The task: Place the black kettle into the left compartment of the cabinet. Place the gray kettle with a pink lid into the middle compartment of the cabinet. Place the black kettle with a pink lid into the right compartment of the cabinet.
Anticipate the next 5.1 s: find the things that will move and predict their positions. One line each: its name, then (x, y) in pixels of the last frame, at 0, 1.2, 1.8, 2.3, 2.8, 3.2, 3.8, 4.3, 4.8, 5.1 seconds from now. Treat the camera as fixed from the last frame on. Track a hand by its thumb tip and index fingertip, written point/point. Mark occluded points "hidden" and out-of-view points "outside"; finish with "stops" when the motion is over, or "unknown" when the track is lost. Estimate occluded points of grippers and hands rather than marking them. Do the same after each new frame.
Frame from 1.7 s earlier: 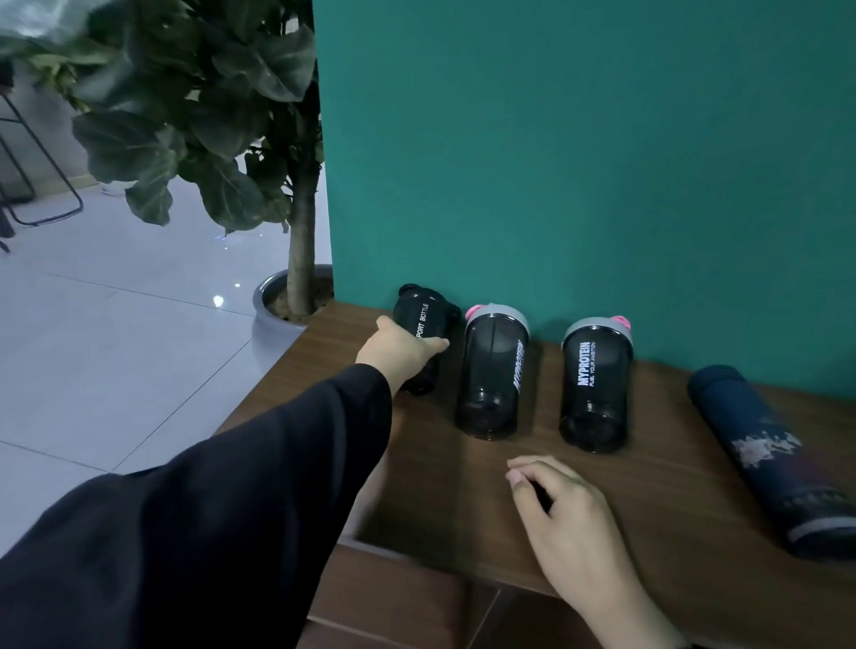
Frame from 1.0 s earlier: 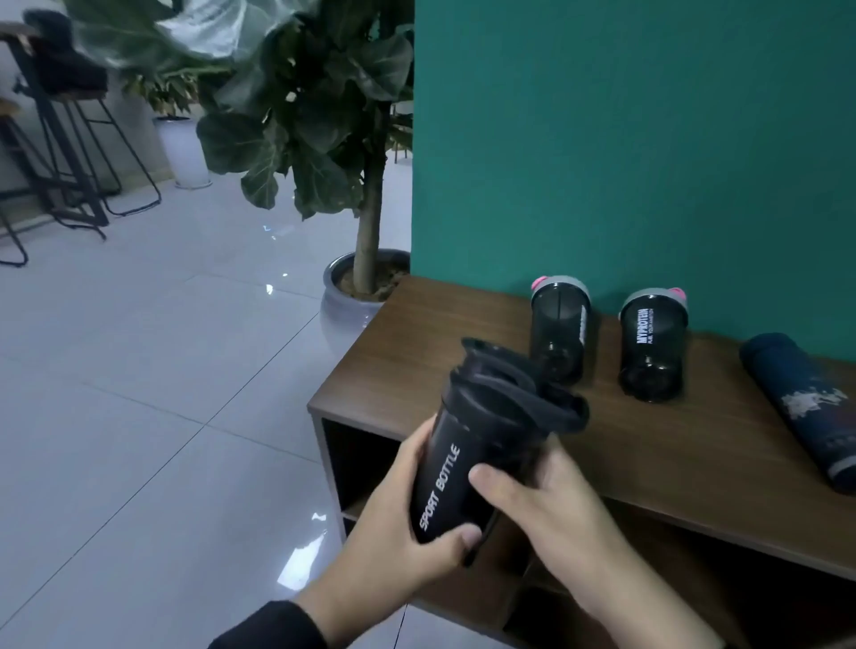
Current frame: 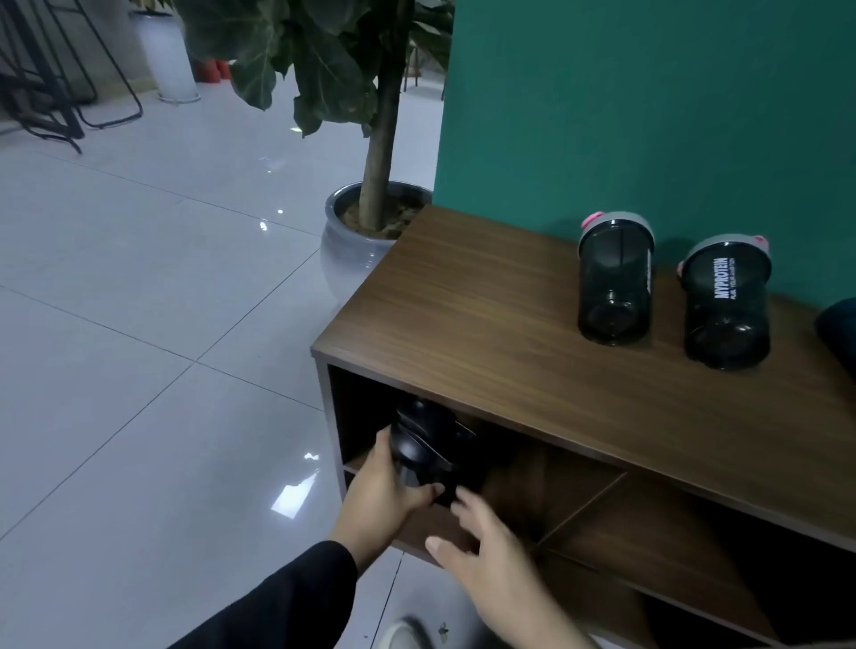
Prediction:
black sport bottle: (427, 448) (417, 429) stops
dark shaker with gray and pink lid: (615, 278) (630, 246) (544, 554) (507, 497) (513, 460) (511, 467) stops
dark shaker with gray and pink lid: (726, 302) (726, 302) (726, 302) (726, 302) (726, 302) (726, 302) (730, 302) (832, 270) (695, 586) outside
left hand: (444, 490)/(409, 428) (404, 464)/(398, 500) (577, 633)/(528, 489) (526, 540)/(495, 459) (535, 496)/(499, 438) (492, 496)/(476, 487) (571, 562)/(559, 578) (619, 542)/(601, 588) outside/(712, 590) outside/(703, 636)
right hand: (429, 545)/(444, 492) (597, 254)/(627, 240) unknown

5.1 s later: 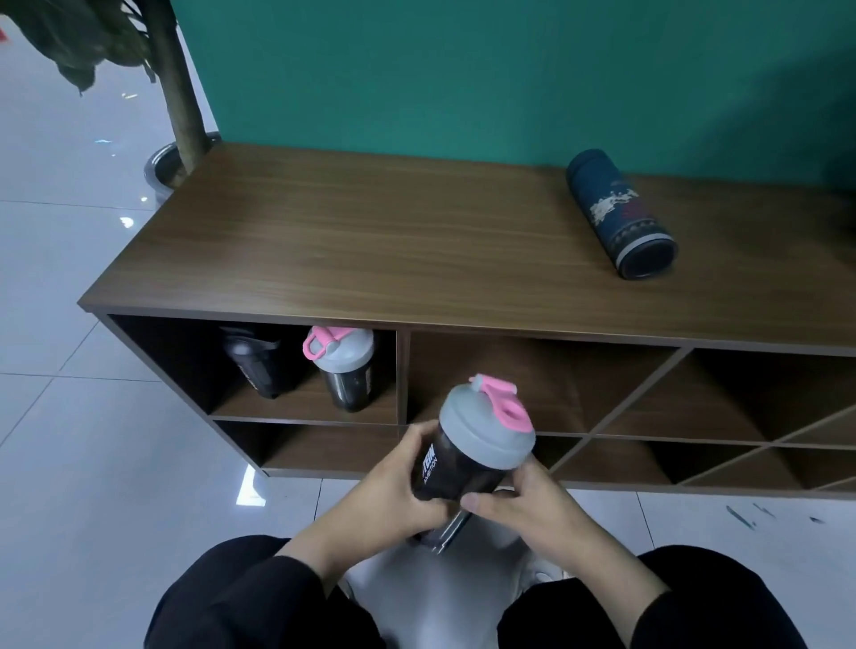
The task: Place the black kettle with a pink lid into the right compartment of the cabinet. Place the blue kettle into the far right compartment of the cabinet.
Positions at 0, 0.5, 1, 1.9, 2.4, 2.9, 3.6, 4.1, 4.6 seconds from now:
dark shaker with gray and pink lid: (468, 455) (469, 391) (466, 370) stops
blue patterned thermos: (619, 213) (619, 213) (619, 213) (614, 210) (621, 219) (542, 258) (500, 449) (556, 393) (550, 379)
left hand: (449, 506)/(456, 429) (409, 441)/(411, 426) (416, 426)/(414, 422) (419, 427)/(425, 425) (414, 421)/(413, 426) (501, 343)/(497, 316) (507, 514)/(500, 440) (493, 486)/(478, 473) (500, 479)/(495, 459)
right hand: (459, 502)/(466, 457) (451, 426)/(481, 378) (440, 381)/(486, 370) (622, 237)/(645, 227) (614, 223)/(652, 225) (551, 344)/(605, 301) (496, 474)/(513, 423) (539, 400)/(568, 373) (540, 376)/(568, 354)

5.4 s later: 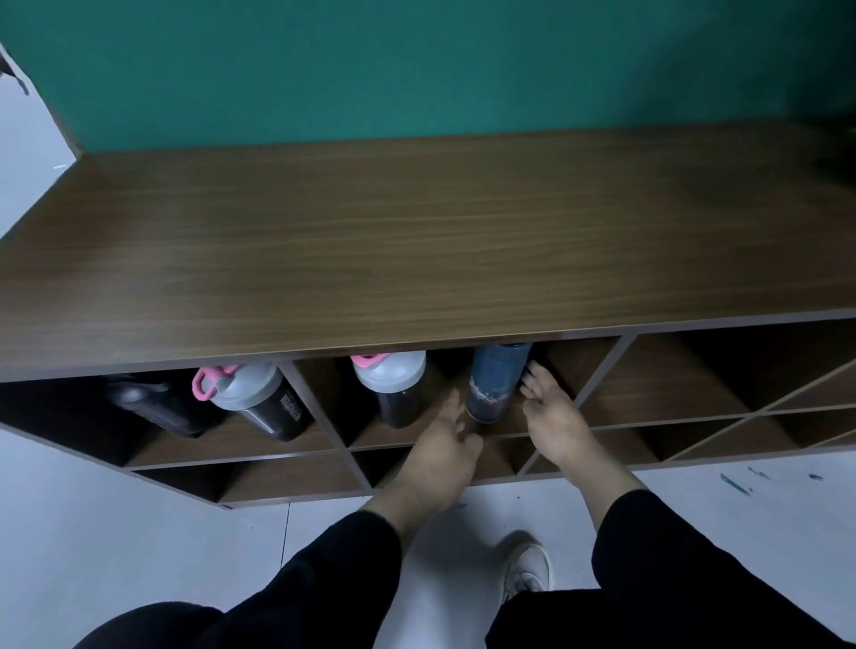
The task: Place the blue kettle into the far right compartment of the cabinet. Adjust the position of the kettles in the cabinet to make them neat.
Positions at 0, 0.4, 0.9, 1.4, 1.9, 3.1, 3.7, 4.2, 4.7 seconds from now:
left hand: (467, 441)/(450, 392) (492, 408)/(487, 355) (492, 412)/(483, 360) (475, 429)/(474, 395) (371, 419)/(362, 379) (362, 452)/(384, 439) (212, 431)/(226, 398) (235, 409)/(227, 388) (216, 431)/(233, 413)
right hand: (530, 408)/(527, 363) (529, 397)/(516, 369) (528, 398)/(519, 364) (521, 418)/(511, 427) (415, 423)/(423, 387) (410, 427)/(404, 434) (254, 461)/(276, 413) (276, 435)/(300, 390) (279, 456)/(293, 430)

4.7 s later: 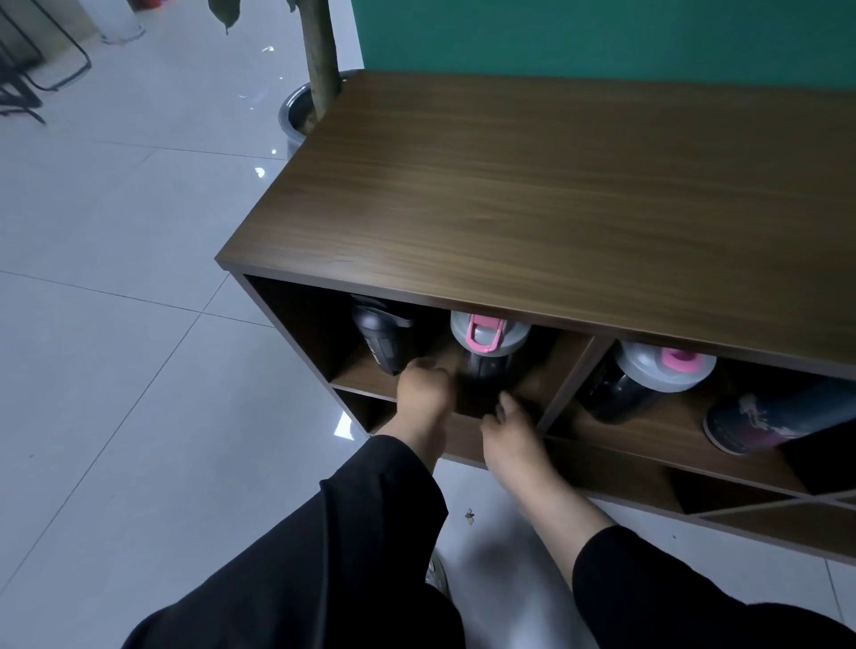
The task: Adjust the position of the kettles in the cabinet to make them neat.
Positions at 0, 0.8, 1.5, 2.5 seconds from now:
left hand: (438, 379)/(451, 364) (360, 336)/(380, 332) (342, 322)/(376, 320) (322, 327)/(352, 328)
right hand: (487, 422)/(495, 397) (421, 328)/(394, 345) (400, 377)/(422, 332) (413, 380)/(427, 335)

